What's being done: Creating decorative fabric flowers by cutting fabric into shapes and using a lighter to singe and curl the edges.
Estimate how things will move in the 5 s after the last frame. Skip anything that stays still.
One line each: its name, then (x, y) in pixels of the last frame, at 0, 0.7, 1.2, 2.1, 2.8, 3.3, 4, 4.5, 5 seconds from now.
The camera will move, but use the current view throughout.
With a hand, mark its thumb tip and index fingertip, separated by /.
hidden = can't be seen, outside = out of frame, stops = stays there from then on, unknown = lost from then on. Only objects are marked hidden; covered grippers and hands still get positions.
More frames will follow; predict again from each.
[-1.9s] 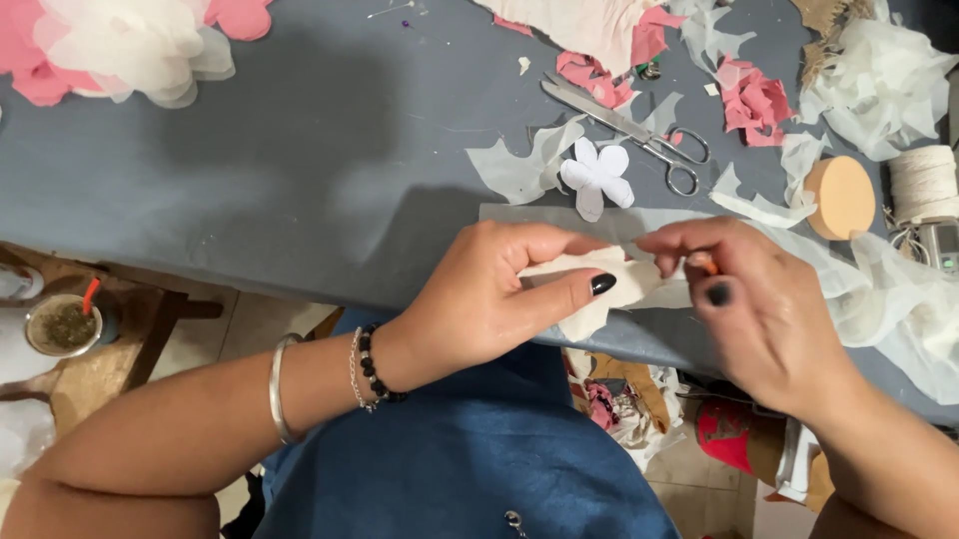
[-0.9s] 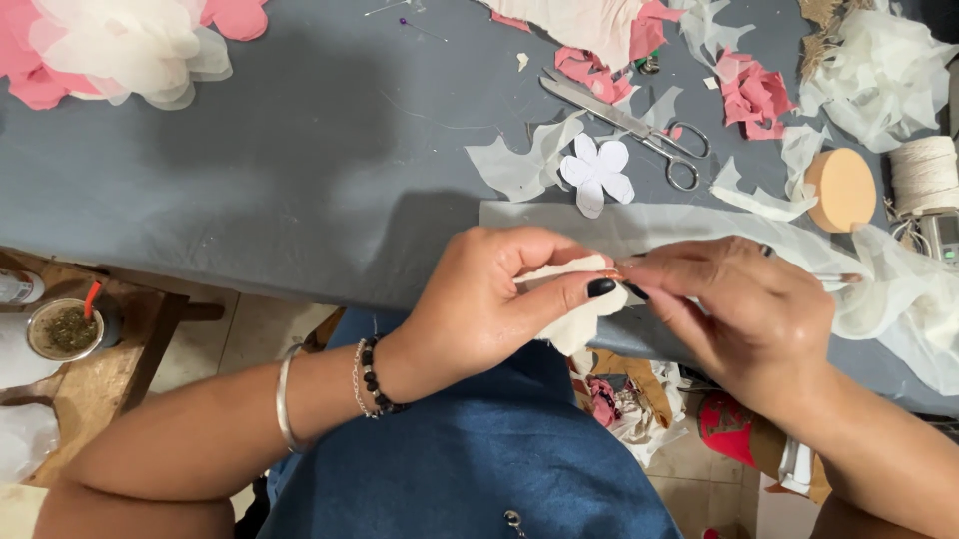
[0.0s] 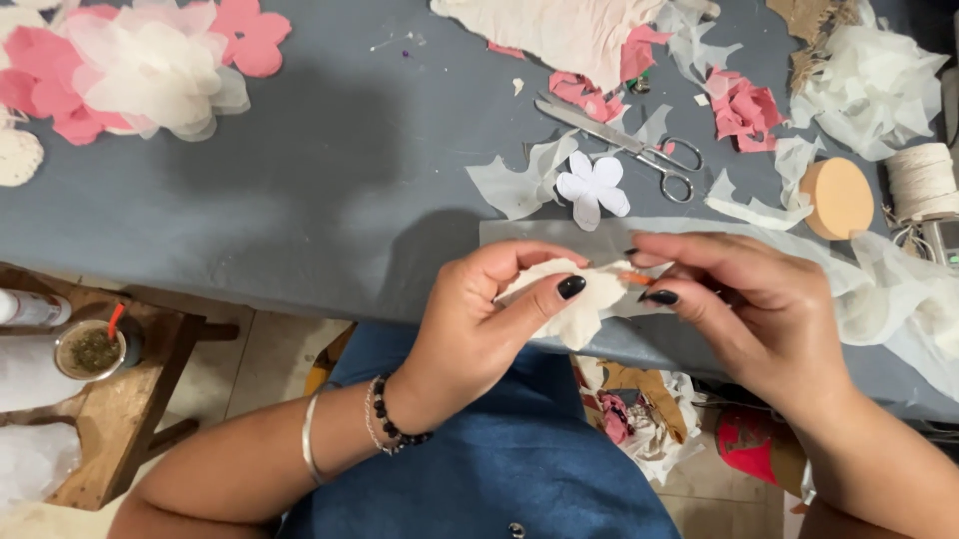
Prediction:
cream fabric flower cutout: (577, 304) (595, 351) (571, 326) (572, 306) (571, 294) (592, 288) (476, 209) (434, 191) (544, 168)
orange paintbrush: (644, 279) (816, 300) (718, 283) (649, 302) (678, 291) (755, 293) (731, 114) (653, 105) (693, 115)
left hand: (571, 283)/(581, 268) (590, 304)/(600, 288) (572, 291)/(593, 279) (576, 286)/(582, 265) (580, 297)/(571, 260) (582, 278)/(598, 246) (468, 154)/(496, 130) (417, 148)/(445, 113) (556, 122)/(558, 31)
right hand: (659, 294)/(648, 244) (632, 296)/(635, 296) (660, 301)/(639, 274) (627, 294)/(623, 268) (623, 284)/(609, 265) (613, 261)/(614, 277) (680, 97)/(649, 83) (678, 73)/(655, 54) (577, 154)/(579, 135)

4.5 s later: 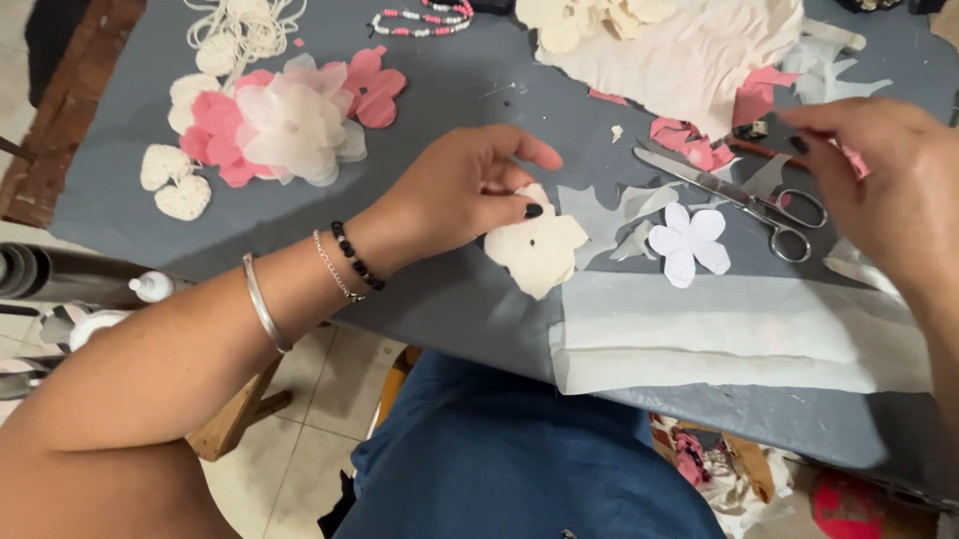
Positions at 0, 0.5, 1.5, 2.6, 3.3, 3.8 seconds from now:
cream fabric flower cutout: (533, 243) (650, 231) (650, 259) (650, 261) (467, 157) (472, 138)
orange paintbrush: (779, 156) (823, 170) stops
left hand: (523, 206)/(553, 173) (670, 198)/(681, 103) (657, 218)/(656, 235) (653, 219)/(666, 225) (476, 129)/(481, 87) (575, 47)/(597, 14)
right hand: (815, 131)/(788, 111) (688, 221)/(692, 201) (692, 214)/(704, 220) (682, 225)/(693, 220) (882, 219)/(873, 195) (955, 184)/outside

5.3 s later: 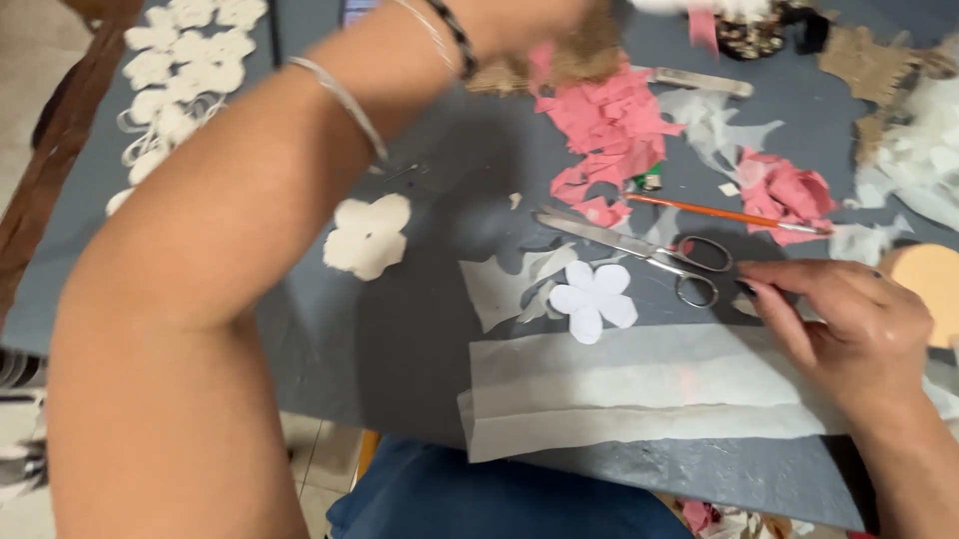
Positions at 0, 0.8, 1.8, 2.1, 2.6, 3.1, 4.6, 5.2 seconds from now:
pale pink fabric sheet: (682, 4) (615, 99) stops
bundle of wooden skewers: hidden outside outside outside outside outside (483, 160) hidden
left hand: (619, 27)/(612, 36) (553, 201)/(585, 170) outside outside outside (716, 18)/(781, 10) (516, 179)/(532, 172) unknown
right hand: (760, 278)/(753, 272) (758, 295)/(754, 281) (736, 293)/(734, 278) (747, 291)/(748, 272) (749, 300)/(748, 279) (843, 263)/(881, 224) (942, 249)/(931, 244) outside

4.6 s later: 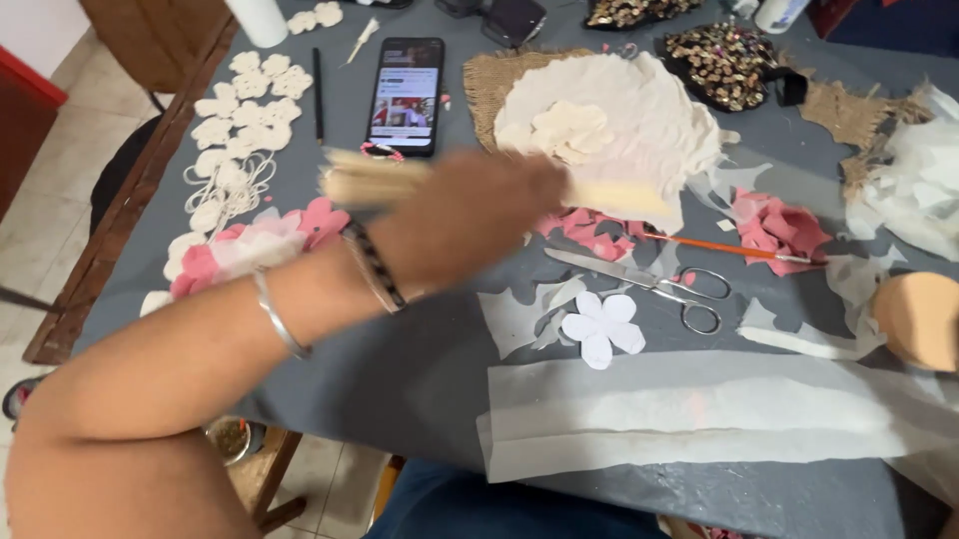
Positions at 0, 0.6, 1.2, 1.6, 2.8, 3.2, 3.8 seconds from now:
bundle of wooden skewers: (494, 186) hidden hidden hidden hidden hidden (560, 46)
single wooden skewer: hidden (906, 147) (720, 282) (590, 417) (547, 387) (525, 370) (498, 362)
right hand: (919, 256)/(909, 253) outside (839, 303)/(830, 287) (730, 416)/(729, 410) unknown

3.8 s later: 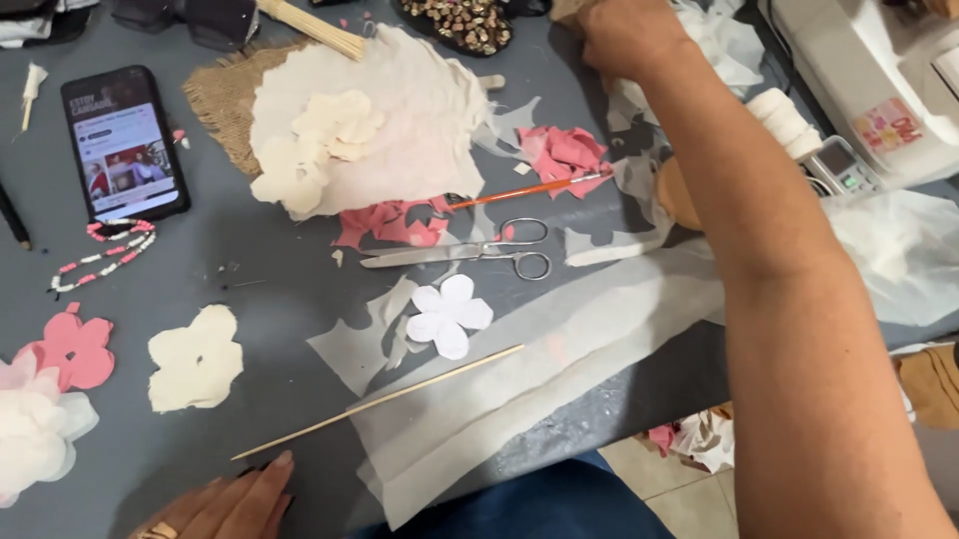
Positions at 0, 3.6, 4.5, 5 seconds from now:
mustard orange fabric scrap: hidden (711, 407) (713, 408) (724, 441)
left hand: (271, 486)/(277, 457) outside/(801, 538) (697, 414)/(687, 398) (734, 460)/(753, 436)
right hand: (606, 46)/(597, 37) (717, 396)/(725, 407) (747, 408)/(756, 398) (748, 454)/(755, 438)

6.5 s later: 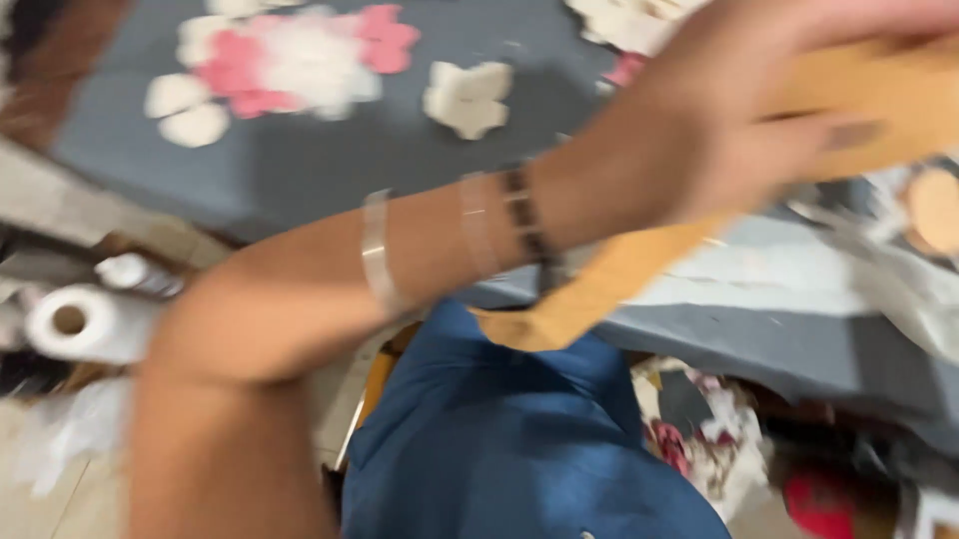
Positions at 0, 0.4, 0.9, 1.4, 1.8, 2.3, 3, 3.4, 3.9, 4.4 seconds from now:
metal scissors: (745, 230) (766, 354) (656, 329) (642, 325) (633, 328) (633, 329) (624, 306) (618, 295) (620, 295) (712, 216)
mustard orange fabric scrap: (824, 120) (618, 221) (592, 235) (586, 234) (590, 233) (589, 233) (587, 235) (581, 232) (590, 239) (595, 230)
left hand: (779, 171)/(839, 79) (584, 222)/(642, 155) (583, 250)/(629, 171) (551, 251)/(597, 157) (572, 269)/(600, 160) (569, 271)/(600, 153) (577, 259)/(571, 146) (565, 249)/(556, 144) (571, 263)/(548, 158) (526, 247)/(545, 226)
right hand: (927, 194)/(910, 199) (854, 421)/(769, 432) (686, 398)/(671, 394) (669, 391)/(663, 394) (667, 393)/(647, 391) (661, 404)/(653, 388) (649, 376)/(645, 372) (628, 361)/(655, 364) (629, 373)/(660, 357) (700, 293)/(706, 278)

